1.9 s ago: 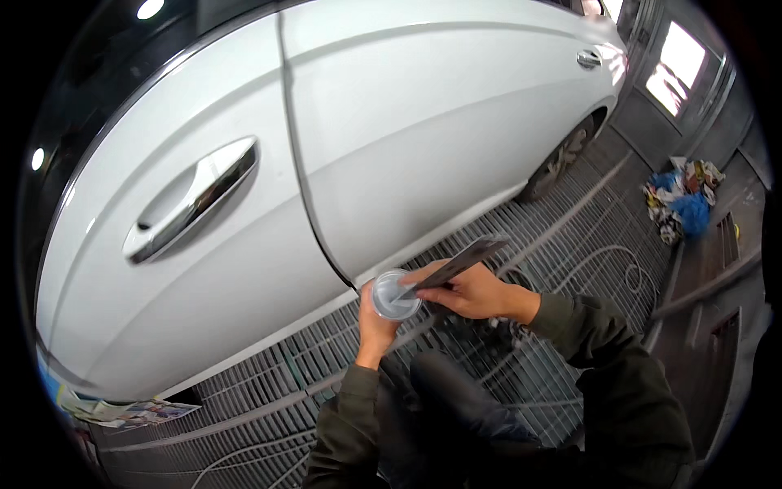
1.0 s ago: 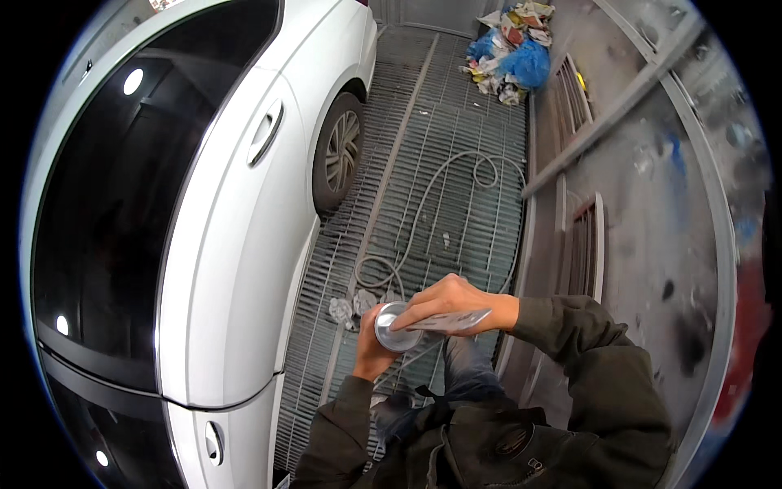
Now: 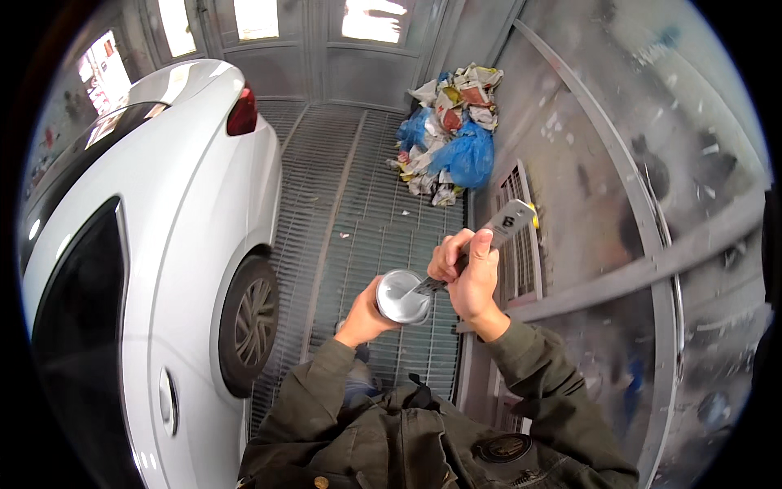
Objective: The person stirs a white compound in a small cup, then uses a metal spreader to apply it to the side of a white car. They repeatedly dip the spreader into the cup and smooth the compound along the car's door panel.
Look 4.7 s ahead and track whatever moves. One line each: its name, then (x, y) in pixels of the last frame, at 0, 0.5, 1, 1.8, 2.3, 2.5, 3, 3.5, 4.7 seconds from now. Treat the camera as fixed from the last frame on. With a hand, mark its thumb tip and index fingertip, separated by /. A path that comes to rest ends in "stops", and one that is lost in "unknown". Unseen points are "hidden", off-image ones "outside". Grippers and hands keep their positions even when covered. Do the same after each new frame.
plastic cup of white paint: (403, 297) (404, 153) (387, 62) (304, 30) (259, 24) (234, 33) (178, 58) (124, 91) (70, 186)
metal paint stirring ruler: (474, 248) (438, 85) (390, 4) outside outside (230, 7) (165, 58) (107, 100) (59, 189)
left hand: (409, 324)/(401, 280) (408, 166)/(393, 142) (384, 66)/(390, 59) (310, 32)/(298, 30) (264, 21)/(260, 22) (241, 31)/(234, 32) (184, 53)/(176, 59) (131, 85)/(123, 92) (71, 184)/(70, 194)
right hand: (490, 231)/(454, 267) (451, 72)/(436, 88) outside/(387, 21) outside/(313, 0) outside/(255, 0) (230, 2)/(230, 13) (215, 55)/(216, 57) (189, 88)/(192, 88) (97, 193)/(99, 192)

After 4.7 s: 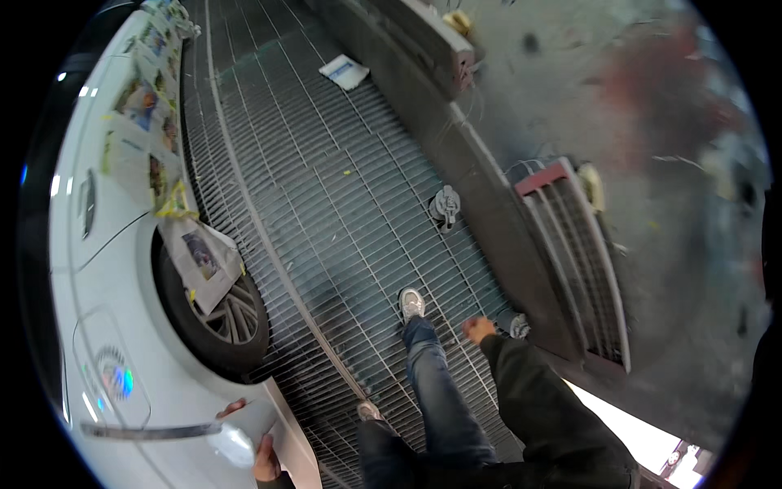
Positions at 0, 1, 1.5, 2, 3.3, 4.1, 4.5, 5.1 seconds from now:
plastic cup of white paint: (244, 433) (294, 307) (340, 370) (406, 387) (423, 397) outside outside outside
metal paint stirring ruler: (153, 432) (250, 287) hidden hidden hidden outside outside outside
white-labelled paint can with grey pouring lid: (445, 205) (440, 207) (466, 316) (491, 324) (493, 328) (459, 414) outside outside
grey paint can with grey pouring lid: (519, 326) (519, 326) (519, 326) (519, 326) (512, 328) (478, 419) outside outside
left hand: (269, 434)/(227, 405) (307, 304)/(262, 303) (353, 388)/(316, 363) (419, 405)/(387, 385) (434, 415)/(405, 397) outside outside outside
right hand: (462, 326)/(464, 328) (445, 227)/(450, 230) (463, 327)/(472, 326) (483, 347)/(495, 343) (487, 358)/(490, 349) (466, 411)/(471, 404) outside/(438, 486) outside

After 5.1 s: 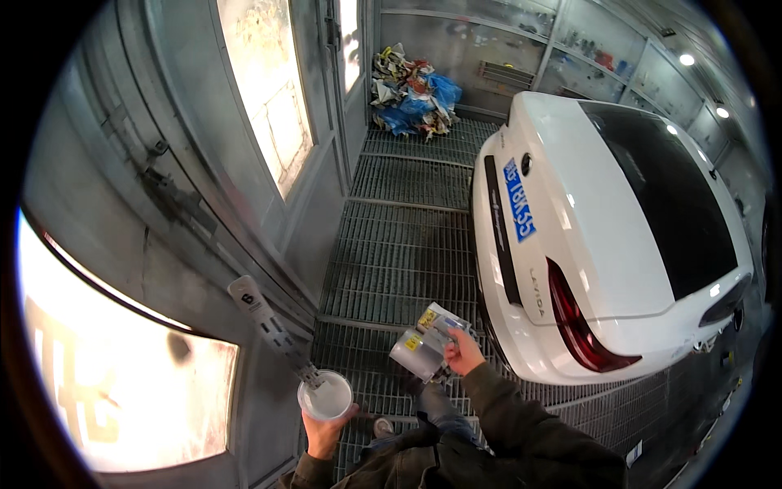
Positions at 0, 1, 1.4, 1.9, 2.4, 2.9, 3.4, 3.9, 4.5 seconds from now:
plastic cup of white paint: (325, 396) (352, 117) (382, 73) (420, 54) (479, 46) (531, 59) (574, 77) (603, 90) (634, 108)
metal paint stirring ruler: (272, 330) (323, 95) (362, 53) (408, 37) (481, 36) (536, 53) (582, 74) (609, 86) (641, 104)
white-labelled paint can with grey pouring lid: (442, 325) (432, 131) (449, 108) (489, 109) (509, 139) (522, 152) (551, 157) (565, 153) (612, 163)
grey paint can with grey pouring lid: (419, 355) (414, 129) (434, 100) (474, 100) (495, 124) (513, 135) (543, 141) (563, 141) (608, 150)
left hand: (356, 408)/(327, 381) (368, 122)/(352, 114) (393, 78)/(382, 71) (428, 58)/(420, 53) (483, 49)/(483, 48) (532, 62)/(535, 61) (574, 79)/(577, 79) (603, 92)/(605, 93) (633, 109)/(637, 111)
right hand: (453, 329)/(450, 331) (433, 124)/(432, 130) (453, 99)/(451, 104) (489, 103)/(488, 106) (510, 128)/(507, 130) (527, 143)/(523, 143) (554, 146)/(550, 149) (573, 146)/(568, 148) (612, 153)/(607, 153)

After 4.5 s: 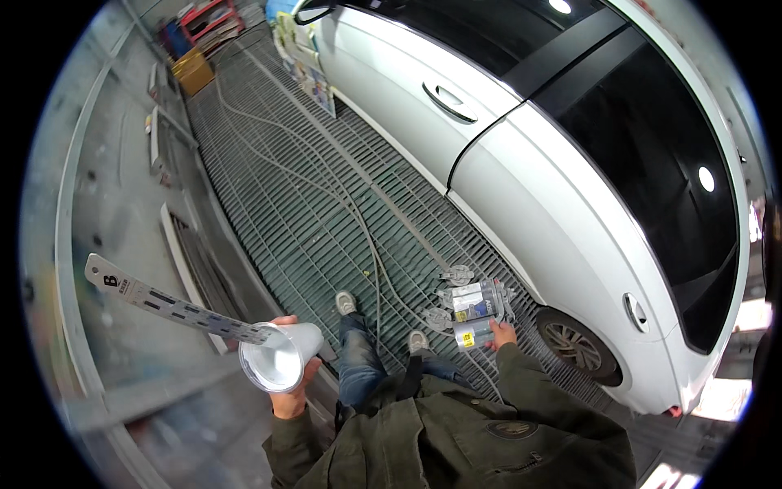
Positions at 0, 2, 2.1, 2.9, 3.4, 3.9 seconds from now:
plastic cup of white paint: (279, 355) (335, 182) (334, 188) (334, 192) (353, 192) (417, 216)
metal paint stirring ruler: (175, 306) (311, 141) (312, 145) (320, 146) (346, 148) (434, 179)
white-labelled paint can with grey pouring lid: (477, 301) (445, 237) (444, 243) (441, 244) (442, 234) (450, 239)
grey paint can with grey pouring lid: (478, 333) (461, 249) (457, 258) stops
left hand: (322, 362)/(274, 321) (336, 194)/(338, 171) (337, 199)/(336, 176) (335, 205)/(335, 186) (357, 205)/(362, 186) (413, 228)/(419, 209)
right hand: (492, 319)/(492, 329) (434, 250)/(438, 254) (430, 260)/(434, 264) (427, 255)/(440, 261) (437, 238)/(445, 244) (456, 240)/(468, 253)

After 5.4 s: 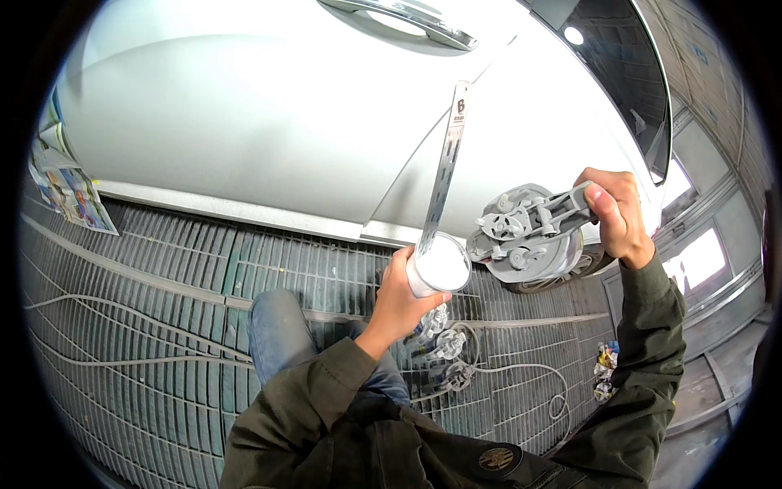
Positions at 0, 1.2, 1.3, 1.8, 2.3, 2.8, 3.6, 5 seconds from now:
plastic cup of white paint: (437, 265) (445, 263) (444, 263) (450, 264) (451, 263) (453, 264) hidden (453, 263)
metal paint stirring ruler: (445, 166) (454, 165) (454, 166) (461, 166) (462, 165) (466, 165) hidden (465, 164)
left hand: (444, 297)/(416, 249) (452, 295)/(420, 248) (452, 295)/(421, 248) (457, 295)/(426, 248) stops
right hand: (594, 189)/(589, 204) (594, 182)/(597, 199) (595, 184)/(599, 198) (565, 212)/(592, 200) (591, 193)/(602, 198) (597, 192)/(603, 199) (594, 188)/(600, 197) (573, 218)/(598, 194)

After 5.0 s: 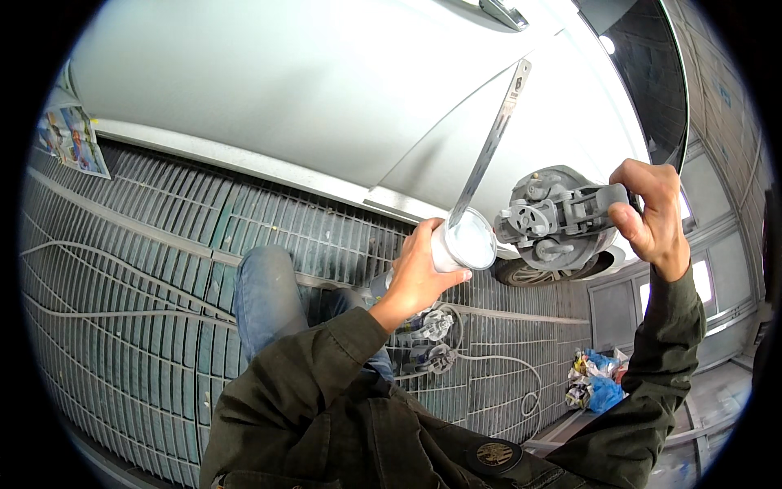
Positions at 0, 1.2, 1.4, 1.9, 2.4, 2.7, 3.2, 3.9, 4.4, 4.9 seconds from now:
plastic cup of white paint: (463, 241) (456, 235) (459, 235) (461, 234) (466, 238) (465, 239) (463, 241) (455, 242) (451, 244) (396, 242)
metal paint stirring ruler: (491, 142) (478, 136) (483, 135) (486, 135) (490, 142) (490, 142) (489, 142) (478, 146) (474, 149) (392, 143)
white-labelled paint can with grey pouring lid: (556, 219) (565, 202) (570, 198) (579, 199) (584, 202) (584, 203) (580, 203) (566, 205) (562, 206) (507, 227)
left hand: (464, 276)/(435, 222) (459, 269)/(427, 218) (461, 269)/(431, 217) (465, 270)/(433, 217) (468, 274)/(438, 222) (467, 276)/(437, 223) (465, 277)/(434, 223) (456, 277)/(429, 224) (454, 277)/(427, 227) (410, 274)/(382, 229)
right hand: (610, 212)/(627, 196) (610, 255)/(641, 204) (617, 267)/(646, 206) (626, 273)/(656, 213) (631, 273)/(659, 213) (634, 271)/(659, 212) (632, 269)/(657, 209) (617, 264)/(643, 207) (613, 262)/(637, 206) (585, 204)/(567, 209)

